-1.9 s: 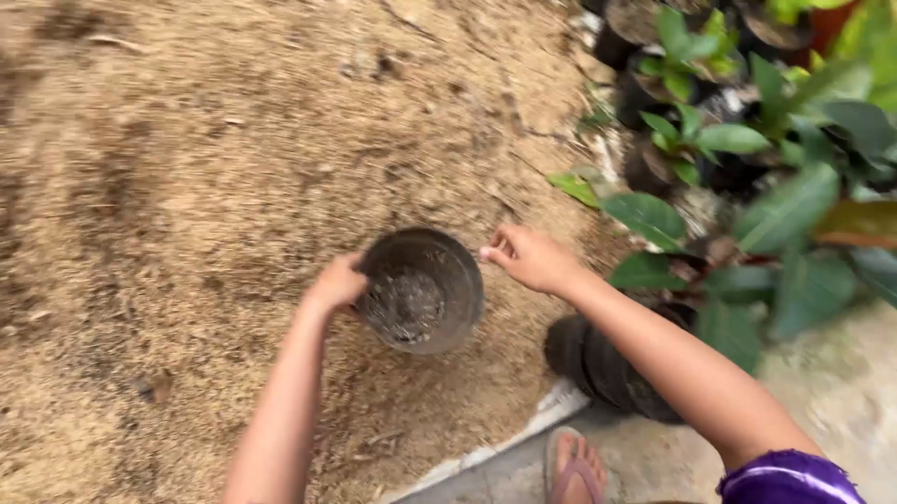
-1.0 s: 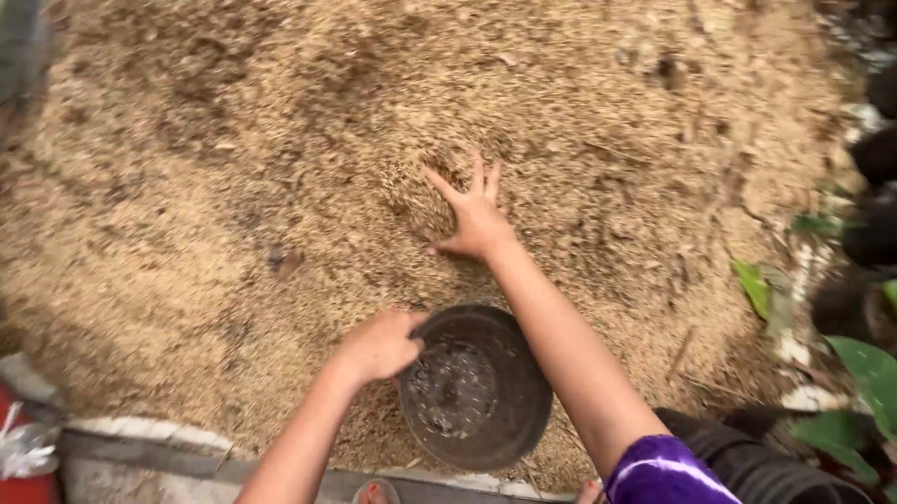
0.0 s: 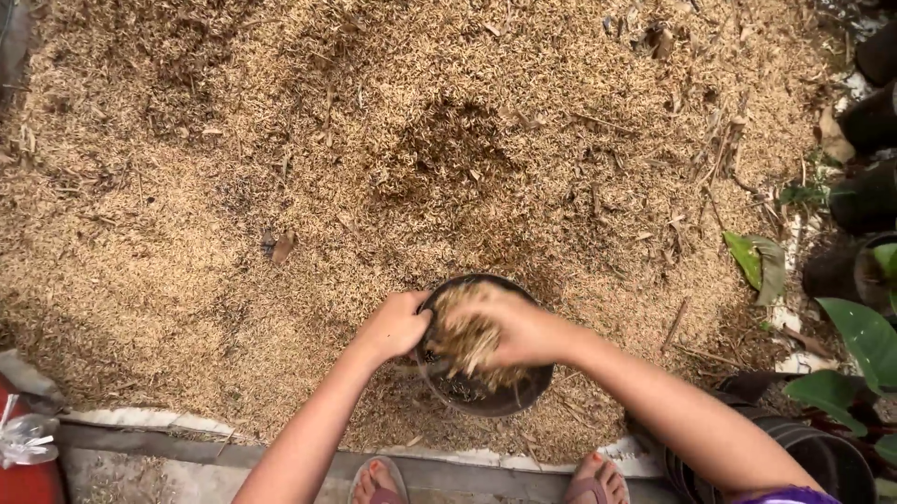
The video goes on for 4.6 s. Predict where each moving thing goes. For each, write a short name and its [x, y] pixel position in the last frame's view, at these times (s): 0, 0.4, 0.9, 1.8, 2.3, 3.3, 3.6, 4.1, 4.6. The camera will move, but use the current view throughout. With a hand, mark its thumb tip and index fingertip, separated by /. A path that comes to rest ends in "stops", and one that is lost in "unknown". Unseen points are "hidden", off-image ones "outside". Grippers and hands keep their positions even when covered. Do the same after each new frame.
black plastic plant pot: [485, 346] [484, 355] [488, 351] [509, 345] [517, 337] [461, 373] [464, 366] [494, 347] [495, 336]
left hand: [434, 318]/[440, 306] [431, 326]/[435, 310] [434, 324]/[438, 308] [449, 317]/[451, 300] [457, 310]/[462, 297] [409, 338]/[417, 320] [405, 332]/[414, 317] [435, 327]/[439, 304] [426, 320]/[430, 297]
right hand: [486, 355]/[448, 320] [486, 349]/[457, 320] [473, 350]/[461, 343] [618, 269]/[614, 249] [495, 385]/[484, 370] [458, 291]/[422, 238] [478, 258]/[452, 230] [522, 348]/[470, 289] [497, 366]/[470, 343]

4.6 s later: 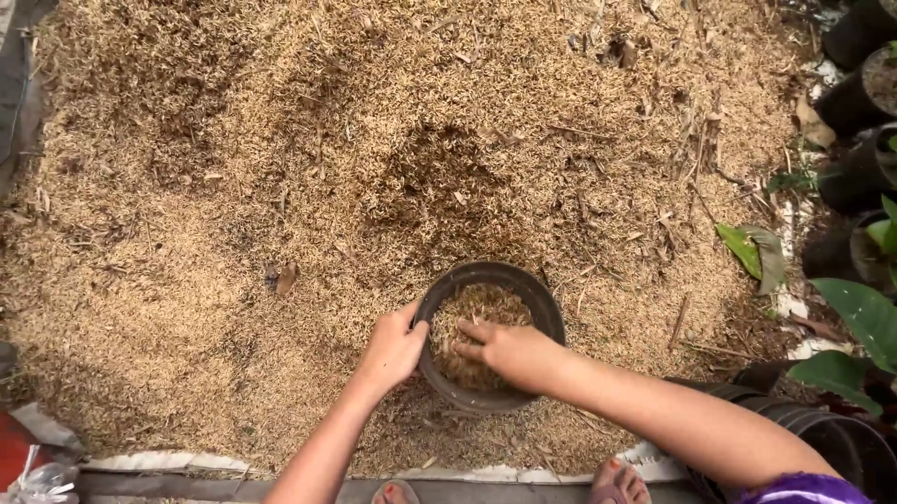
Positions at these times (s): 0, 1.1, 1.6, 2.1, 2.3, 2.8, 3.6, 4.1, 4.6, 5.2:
black plastic plant pot: [489, 337] [467, 372] [468, 356] [475, 336] [475, 340] [463, 369] [454, 351] [445, 302] [410, 288] [409, 286]
left hand: [421, 326]/[424, 305] [408, 344]/[414, 324] [411, 341]/[413, 325] [415, 337]/[420, 320] [414, 338]/[420, 319] [404, 353]/[411, 333] [389, 342]/[396, 319] [385, 305]/[383, 280] [349, 289]/[353, 270] [346, 295]/[343, 269]
right hand: [493, 366]/[465, 346] [494, 291]/[481, 255] [493, 312]/[452, 259] [490, 334]/[474, 313] [485, 351]/[467, 343] [478, 255]/[466, 240] [472, 267]/[454, 231] [466, 319]/[439, 253] [400, 312]/[415, 285] [391, 306]/[385, 274]

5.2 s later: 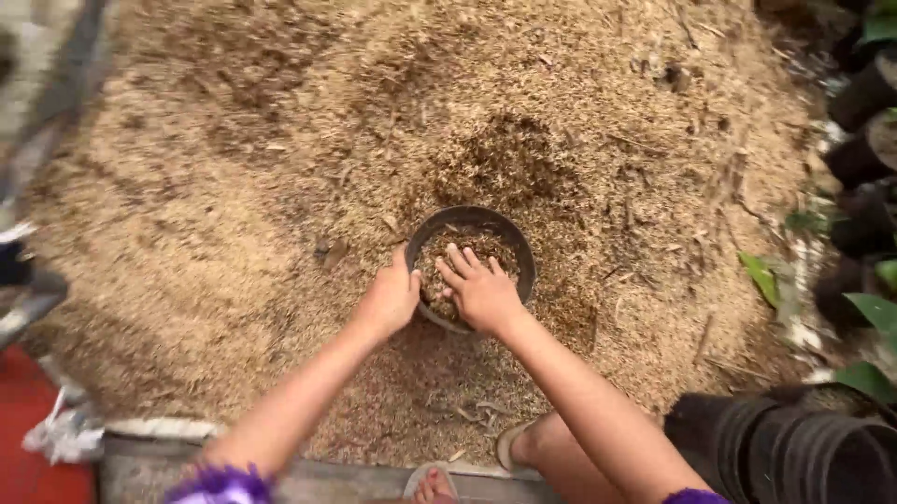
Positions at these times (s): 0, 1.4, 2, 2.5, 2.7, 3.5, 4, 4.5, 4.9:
black plastic plant pot: [469, 269] [471, 276] [485, 293] [470, 295] [475, 299] [463, 304] [469, 298] [459, 295] [471, 286]
left hand: [412, 271]/[405, 250] [419, 261]/[408, 263] [442, 252]/[440, 260] [423, 290]/[425, 258] [421, 301]/[420, 272] [418, 293]/[393, 284] [433, 339]/[408, 323] [422, 303]/[394, 275] [420, 305]/[417, 263]
right hand: [445, 290]/[438, 262] [448, 280]/[450, 257] [441, 305]/[445, 278] [446, 297]/[445, 268] [443, 305]/[444, 277] [443, 309]/[435, 285] [455, 319]/[479, 285] [475, 287]/[475, 260] [461, 277]/[473, 258]

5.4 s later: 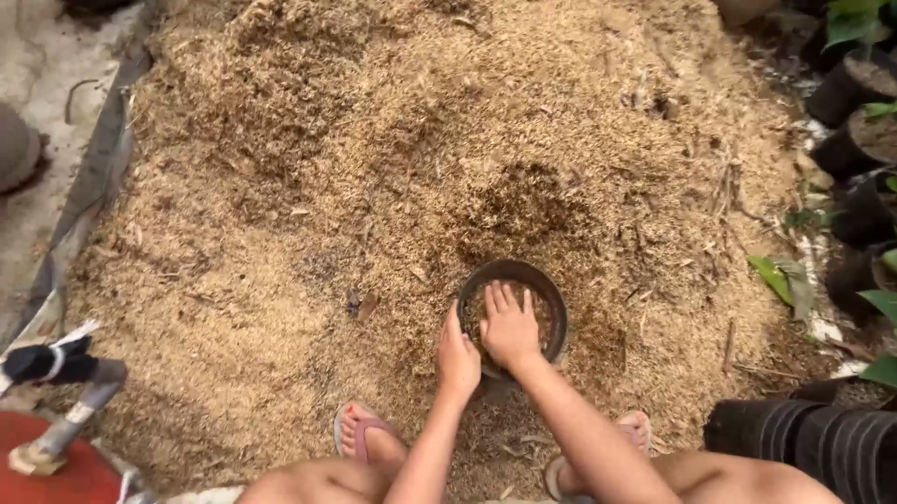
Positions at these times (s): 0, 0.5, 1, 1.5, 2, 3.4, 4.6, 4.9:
black plastic plant pot: [512, 319] [504, 318] [499, 320] [515, 336] [530, 328] [522, 326] stops
left hand: [461, 340]/[454, 298] [460, 338]/[450, 298] [462, 337]/[442, 297] [472, 336]/[469, 324] [492, 361]/[474, 343] [472, 335]/[471, 301] [468, 344]/[457, 322] [486, 368]/[456, 313]
right hand: [487, 320]/[488, 290] [464, 320]/[457, 300] [469, 342]/[456, 327] [521, 337]/[504, 322] [525, 342]/[525, 314] [511, 317]/[515, 298] [505, 330]/[494, 305] [493, 331]/[493, 314]

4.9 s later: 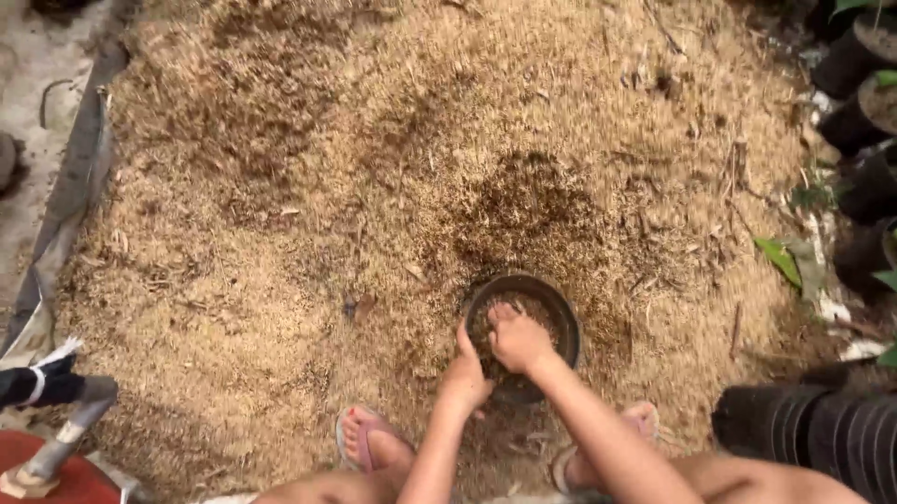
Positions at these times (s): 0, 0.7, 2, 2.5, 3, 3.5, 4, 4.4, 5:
black plastic plant pot: [521, 336] [496, 328] [526, 336] [513, 324] [523, 327] [520, 343] [529, 334] [514, 344] [536, 337]
left hand: [488, 378]/[455, 320] [441, 335]/[422, 316] [477, 358]/[463, 308] [482, 356]/[451, 329] [473, 353]/[468, 301] [489, 379]/[461, 328] [510, 377]/[476, 335] [486, 344]/[438, 318] [502, 382]/[470, 347]
right hand: [496, 334]/[494, 316] [516, 327]/[499, 305] [496, 322]/[495, 298] [509, 300]/[496, 291] [493, 323]/[496, 291] [509, 334]/[485, 312] [496, 334]/[488, 311] [516, 350]/[501, 318] [503, 351]/[495, 321]

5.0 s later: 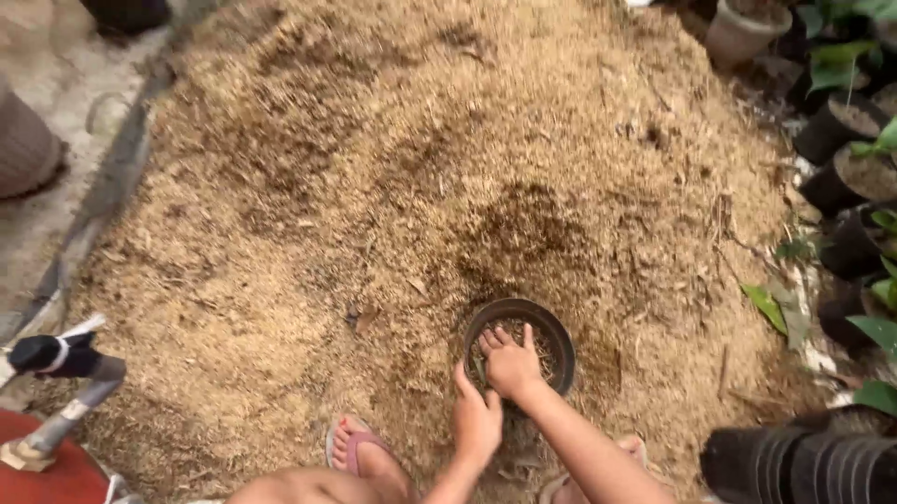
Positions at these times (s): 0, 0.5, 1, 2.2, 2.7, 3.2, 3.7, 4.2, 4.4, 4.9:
black plastic plant pot: [519, 354] [506, 354] [510, 357] [510, 355] [506, 346] [510, 349] [499, 360] [508, 358] stops
left hand: [486, 396]/[457, 362] [475, 372]/[446, 337] [493, 403]/[445, 353] [462, 364]/[457, 324] [471, 371]/[441, 354] [463, 355]/[444, 341] [443, 364]/[437, 329] [460, 359]/[444, 329] [461, 365]/[453, 335] [463, 371]/[453, 343]
right hand: [488, 368]/[482, 341] [485, 365]/[476, 341] [489, 354]/[481, 345] [475, 358]/[472, 330] [489, 332]/[475, 323] [483, 368]/[484, 348] [480, 383]/[480, 357] [487, 341]/[496, 354] [470, 352]/[470, 329] [474, 371]/[464, 346]

